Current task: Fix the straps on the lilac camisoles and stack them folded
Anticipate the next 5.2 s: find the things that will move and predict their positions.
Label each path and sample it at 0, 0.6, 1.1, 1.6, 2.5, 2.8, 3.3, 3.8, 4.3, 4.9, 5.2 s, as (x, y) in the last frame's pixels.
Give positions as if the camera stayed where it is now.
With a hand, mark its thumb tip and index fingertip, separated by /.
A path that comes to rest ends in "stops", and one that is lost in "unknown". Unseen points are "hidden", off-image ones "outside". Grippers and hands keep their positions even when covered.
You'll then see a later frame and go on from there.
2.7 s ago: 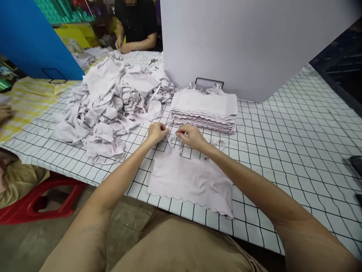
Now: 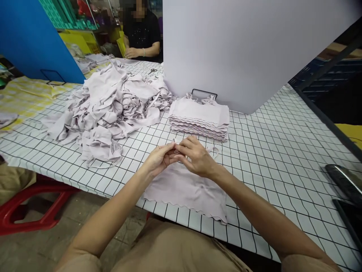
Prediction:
lilac camisole with scalloped hem: (187, 189) (186, 190) (187, 187) (187, 191) (191, 186) (188, 185) (188, 186) (199, 189) (200, 190) (194, 187) (187, 186)
left hand: (177, 141)/(180, 147) (181, 154)/(178, 156) (174, 175)/(171, 171) (175, 172)/(173, 174) (174, 173)/(171, 173) (170, 164)/(168, 156) (211, 153)/(213, 145) (225, 158)/(223, 164) (225, 169)/(214, 178) (203, 177)/(203, 174) (199, 181)/(198, 180)
right hand: (176, 152)/(172, 149) (177, 154)/(175, 154) (180, 161)/(180, 163) (174, 168)/(174, 171) (168, 141)/(173, 145) (198, 136)/(195, 136) (218, 146)/(216, 149) (226, 147)/(224, 148) (216, 166)/(210, 161) (215, 166)/(214, 168) (211, 172)/(209, 175)

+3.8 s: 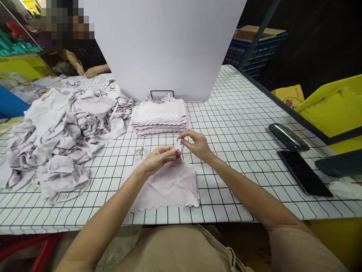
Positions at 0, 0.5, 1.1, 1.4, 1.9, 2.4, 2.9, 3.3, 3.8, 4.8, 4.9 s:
lilac camisole with scalloped hem: (164, 186) (163, 187) (161, 185) (159, 186) stops
left hand: (177, 150)/(180, 155) (178, 160)/(175, 170) (171, 172)/(171, 170) (172, 176)/(170, 177) (174, 175)/(171, 178) (174, 175)/(171, 178) (174, 175)/(171, 179) (173, 175)/(171, 179) (173, 175)/(171, 179) (173, 175)/(171, 175) (173, 174)/(170, 175)
right hand: (181, 139)/(179, 141) (174, 159)/(169, 156) (173, 160)/(173, 161) (176, 165)/(175, 168) (173, 171)/(173, 175) (172, 171)/(173, 175) (172, 171)/(173, 176) (172, 172)/(173, 175) (173, 172)/(172, 176) (168, 152)/(175, 154) (167, 147)/(172, 149)

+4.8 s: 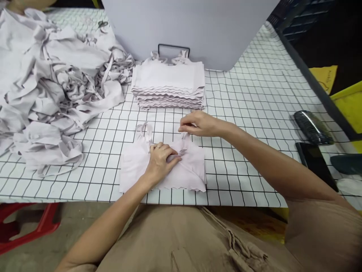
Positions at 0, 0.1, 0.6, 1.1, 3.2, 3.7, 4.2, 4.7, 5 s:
lilac camisole with scalloped hem: (163, 168) (164, 167) (167, 167) (170, 172) stops
bunch of crumpled lilac camisoles: hidden hidden hidden hidden hidden outside (345, 148) hidden hidden
lilac camisole with scalloped hem: hidden hidden hidden hidden hidden hidden (232, 102) (243, 113) (178, 123)
left hand: (180, 157)/(177, 157) (180, 156)/(177, 157) (173, 165)/(177, 151) (160, 174)/(159, 153) unknown
right hand: (179, 131)/(186, 135) (177, 125)/(183, 128) (180, 156)/(175, 140) (197, 185)/(198, 159) unknown

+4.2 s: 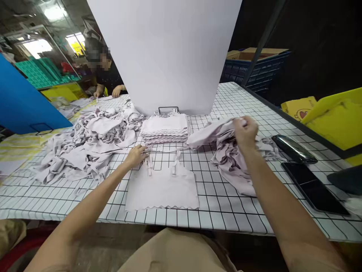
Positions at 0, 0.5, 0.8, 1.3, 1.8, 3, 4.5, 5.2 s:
lilac camisole with scalloped hem: (205, 136) (207, 142) (161, 150) (164, 125) (172, 152) (170, 155) (171, 156) (172, 152)
left hand: (146, 153)/(147, 149) (163, 132)/(161, 134) (171, 141)/(172, 136) (178, 87)/(179, 89) (212, 161)/(222, 144) (206, 155)/(204, 155) (205, 168)/(209, 170) (189, 89)/(188, 90)
right hand: (236, 120)/(231, 121) (210, 127)/(213, 115) (207, 100)/(208, 110) (285, 112)/(282, 113) (229, 138)/(224, 142) (208, 159)/(208, 161) (207, 157)/(209, 161) (174, 158)/(171, 139)

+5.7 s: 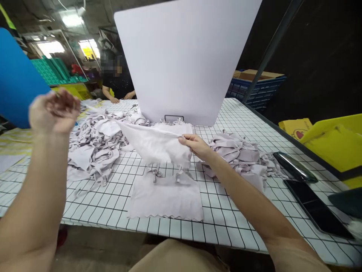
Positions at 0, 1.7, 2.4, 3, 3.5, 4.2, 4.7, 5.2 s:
lilac camisole with scalloped hem: (159, 144) (164, 147) (134, 136) (145, 140) (129, 151) (145, 118) (148, 108) (163, 106)
left hand: (53, 97)/(64, 94) (152, 127)/(157, 138) (120, 93)/(117, 95) (119, 108)/(120, 113) (137, 127)/(134, 128) (102, 113)/(99, 118) (70, 73)/(80, 93) unknown
right hand: (178, 139)/(180, 145) (160, 117)/(160, 108) (153, 119)/(156, 122) (164, 119)/(164, 120) (140, 125)/(139, 122) (185, 79)/(193, 87) (214, 69)/(215, 81) (196, 103)/(200, 97)

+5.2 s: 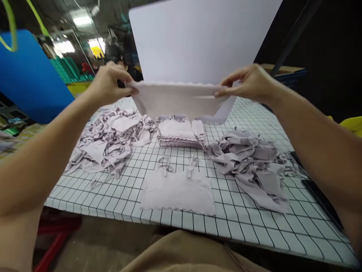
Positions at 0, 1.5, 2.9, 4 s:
lilac camisole with scalloped hem: (178, 100) (179, 190) (175, 187) (176, 187)
right hand: (214, 97)/(218, 90) (173, 156)/(171, 159) (166, 139)/(167, 138) (168, 142)/(166, 140)

